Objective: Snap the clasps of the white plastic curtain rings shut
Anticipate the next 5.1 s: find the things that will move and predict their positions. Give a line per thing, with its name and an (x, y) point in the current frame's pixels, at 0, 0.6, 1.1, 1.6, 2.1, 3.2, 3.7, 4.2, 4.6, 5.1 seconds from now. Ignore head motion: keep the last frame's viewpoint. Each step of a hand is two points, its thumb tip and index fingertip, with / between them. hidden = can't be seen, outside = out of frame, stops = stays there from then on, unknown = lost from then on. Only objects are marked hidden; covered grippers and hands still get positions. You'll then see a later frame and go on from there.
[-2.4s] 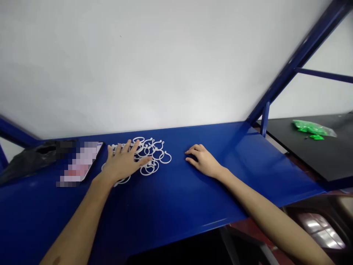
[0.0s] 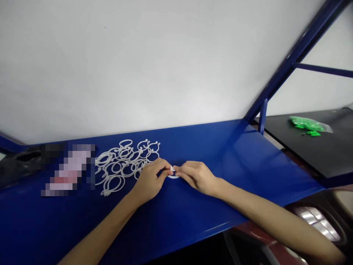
white plastic curtain ring: (173, 173) (205, 148) stops
white plastic curtain ring: (153, 157) (154, 157) (174, 161) (176, 168) (175, 175) (207, 144) stops
white plastic curtain ring: (154, 147) (154, 147) (154, 147) (154, 147) (154, 147) (171, 161) (174, 164) (176, 167) (176, 168) (180, 154)
left hand: (170, 167)/(170, 172) (158, 159)/(156, 156) (171, 168)/(175, 167) (172, 164)/(171, 166) (173, 170)/(173, 177) (173, 167)/(176, 169) (170, 163)/(172, 160) (170, 166)/(174, 168) (172, 169)/(178, 172) (176, 167)/(177, 154)
right hand: (179, 174)/(176, 173) (206, 144)/(206, 144) (180, 161)/(177, 158) (180, 169)/(174, 164) (182, 175)/(175, 170) (178, 165)/(177, 164) (180, 165)/(178, 165) (177, 169)/(178, 173) (179, 171)/(178, 175) (184, 155)/(181, 157)

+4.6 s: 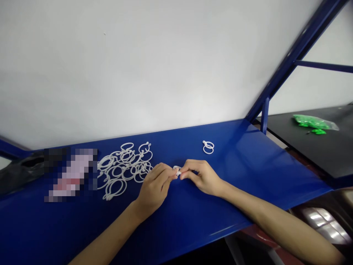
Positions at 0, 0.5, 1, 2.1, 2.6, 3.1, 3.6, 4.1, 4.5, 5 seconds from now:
white plastic curtain ring: (177, 171) (181, 157) (206, 143) (202, 141) (202, 141) (202, 141) hidden hidden hidden hidden
white plastic curtain ring: (146, 156) (146, 156) (150, 156) (178, 162) (179, 163) (182, 157) (206, 144) hidden hidden hidden
white plastic curtain ring: (145, 149) (145, 149) (145, 149) (145, 149) (145, 149) (145, 149) (162, 161) (173, 163) (177, 164) (179, 156)
left hand: (173, 172)/(179, 175) (177, 170)/(177, 156) (154, 160)/(153, 162) (173, 169)/(178, 158) (172, 171)/(178, 164) (174, 170)/(175, 159) (165, 164)/(165, 165) (171, 167)/(171, 159) (174, 171)/(179, 161) (173, 171)/(178, 158)
right hand: (180, 174)/(179, 178) (185, 158)/(182, 159) (205, 141)/(204, 142) (179, 168)/(181, 171) (179, 167)/(182, 172) (181, 161)/(183, 164) (200, 144)/(200, 144) (180, 168)/(181, 170) (180, 168)/(181, 171) (183, 161)/(181, 163)

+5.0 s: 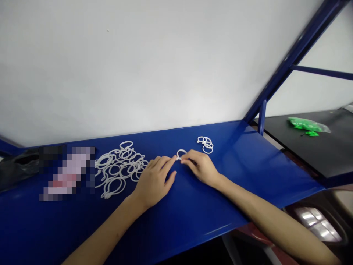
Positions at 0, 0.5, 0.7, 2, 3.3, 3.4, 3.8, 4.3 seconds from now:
white plastic curtain ring: (181, 155) (207, 143) hidden hidden hidden hidden hidden hidden
white plastic curtain ring: hidden (146, 169) (156, 164) (184, 157) hidden hidden hidden hidden
white plastic curtain ring: hidden hidden hidden (163, 169) (176, 173) (176, 173) (178, 164) (203, 142)
left hand: (173, 170)/(178, 157) (148, 163)/(150, 166) (156, 161)/(157, 160) (161, 163)/(170, 159) (170, 170)/(179, 170) (171, 172)/(178, 175) (172, 168)/(175, 166) (157, 164)/(161, 163)
right hand: (182, 160)/(180, 162) (202, 142)/(202, 141) (184, 160)/(182, 154) (185, 153)/(181, 151) (176, 177)/(176, 188) (175, 177)/(176, 189) (177, 168)/(180, 170) (203, 143)/(201, 143)

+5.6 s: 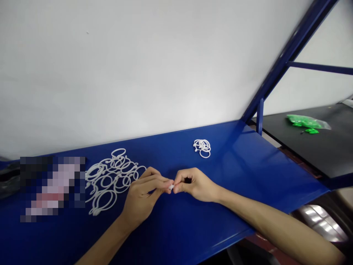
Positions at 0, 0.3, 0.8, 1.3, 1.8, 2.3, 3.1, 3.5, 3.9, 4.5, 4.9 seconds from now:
white plastic curtain ring: (172, 187) (171, 183) (172, 182) (172, 181) (173, 172) (174, 176) (199, 150) hidden hidden hidden hidden
white plastic curtain ring: hidden hidden hidden hidden hidden hidden (144, 174) (153, 166) (168, 178) (171, 181) (197, 150)
left hand: (170, 183)/(173, 190) (167, 183)/(174, 182) (170, 182)/(171, 184) (170, 182)/(171, 184) (168, 178)/(165, 173) (165, 177)/(166, 175) (146, 174)/(148, 172) (152, 168)/(153, 161) (165, 172)/(165, 169) (167, 176)/(171, 174) (133, 170)/(143, 162)
right hand: (171, 191)/(174, 192) (170, 186)/(173, 187) (173, 186)/(172, 189) (173, 183)/(173, 186) (172, 180)/(172, 179) (171, 186)/(167, 167) (202, 154)/(195, 146) (178, 170)/(175, 156) (173, 177)/(169, 177) (178, 183)/(170, 181) (197, 145)/(193, 143)

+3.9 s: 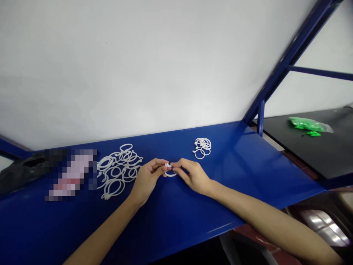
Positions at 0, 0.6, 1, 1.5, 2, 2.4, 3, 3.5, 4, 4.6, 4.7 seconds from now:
white plastic curtain ring: (170, 170) (173, 173) (198, 147) (192, 151) (191, 151) (191, 151) (191, 151) (191, 151) (191, 151) hidden hidden
white plastic curtain ring: hidden hidden hidden hidden (145, 164) (168, 174) (175, 169) (174, 168) (174, 181) (201, 144) (201, 144)
white plastic curtain ring: hidden hidden hidden hidden hidden (165, 180) (166, 178) (159, 175) (162, 170) stops
left hand: (167, 165)/(167, 163) (169, 169)/(173, 168) (139, 163)/(148, 156) (134, 171)/(144, 164) (147, 166)/(147, 168) (164, 171)/(163, 173) (170, 181)/(171, 168) (167, 172)/(168, 166) (170, 179)/(175, 183) (164, 173)/(166, 169) (164, 171)/(167, 168)
right hand: (175, 169)/(171, 169) (179, 175)/(172, 174) (198, 143)/(195, 141) (191, 148)/(188, 145) (180, 164)/(175, 161) (174, 178)/(169, 163) (175, 168)/(177, 170) (175, 169)/(178, 165) (177, 182)/(176, 187) (199, 144)/(198, 143) (198, 143)/(198, 142)

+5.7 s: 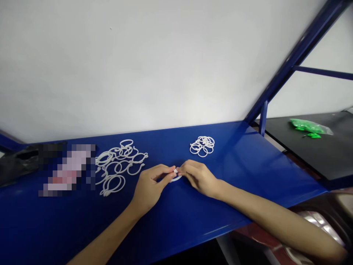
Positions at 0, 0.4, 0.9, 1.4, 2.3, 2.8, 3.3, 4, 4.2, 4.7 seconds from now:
white plastic curtain ring: (176, 174) (177, 172) (205, 145) hidden hidden hidden hidden hidden hidden hidden
white plastic curtain ring: (140, 158) (140, 158) (146, 158) (169, 164) (176, 167) (174, 168) (173, 176) (202, 141) (203, 142) hidden
white plastic curtain ring: (135, 168) (135, 168) (135, 168) (135, 168) (135, 168) (135, 168) (135, 168) (140, 165) (144, 167) (172, 173)
left hand: (175, 173)/(177, 173) (169, 167)/(172, 165) (150, 160)/(152, 156) (165, 165)/(168, 160) (119, 149)/(101, 146) (165, 164)/(166, 162) (170, 174)/(171, 184) (140, 163)/(143, 162) (147, 160)/(146, 161) (169, 168)/(166, 171)
right hand: (183, 173)/(179, 178) (178, 169)/(175, 168) (202, 142)/(199, 138) (179, 169)/(174, 156) (180, 165)/(178, 165) (180, 167)/(179, 164) (180, 177)/(177, 182) (200, 138)/(198, 139) (200, 138)/(197, 138) (175, 174)/(175, 170)

